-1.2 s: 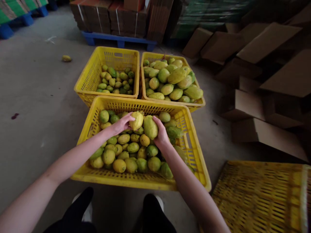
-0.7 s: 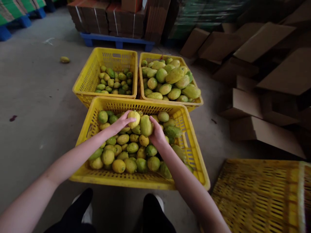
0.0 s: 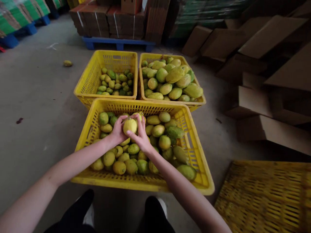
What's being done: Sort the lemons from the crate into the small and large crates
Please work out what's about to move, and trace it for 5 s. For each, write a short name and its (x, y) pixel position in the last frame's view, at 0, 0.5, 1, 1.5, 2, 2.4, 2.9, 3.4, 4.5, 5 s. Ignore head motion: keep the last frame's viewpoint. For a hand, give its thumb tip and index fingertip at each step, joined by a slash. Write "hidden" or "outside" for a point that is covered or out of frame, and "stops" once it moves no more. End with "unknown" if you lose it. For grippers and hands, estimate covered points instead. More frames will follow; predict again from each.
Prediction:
small yellow lemon: (130, 126) (127, 136) (143, 126) (141, 127) (138, 131) (143, 124) (144, 124) (144, 123) (142, 121) (133, 121)
larger yellow-green lemon: (137, 118) (131, 116) (121, 120) (124, 125) (125, 117) (128, 117) (127, 119) (128, 120) (128, 124) (126, 132)
left hand: (128, 116)/(133, 115) (125, 111)/(133, 109) (124, 107)/(128, 115) (127, 114)/(131, 124) (123, 106)/(134, 110) (127, 110)/(135, 115) (126, 108)/(132, 112) (125, 109)/(136, 110) (127, 112)/(136, 111) (127, 114)/(138, 115)
right hand: (125, 130)/(135, 114) (119, 142)/(121, 127) (135, 129)/(140, 118) (135, 131)/(137, 121) (139, 121)/(136, 121) (144, 119)/(141, 120) (145, 118)/(143, 119) (146, 119)/(146, 118) (138, 123)/(143, 111) (120, 141)/(125, 119)

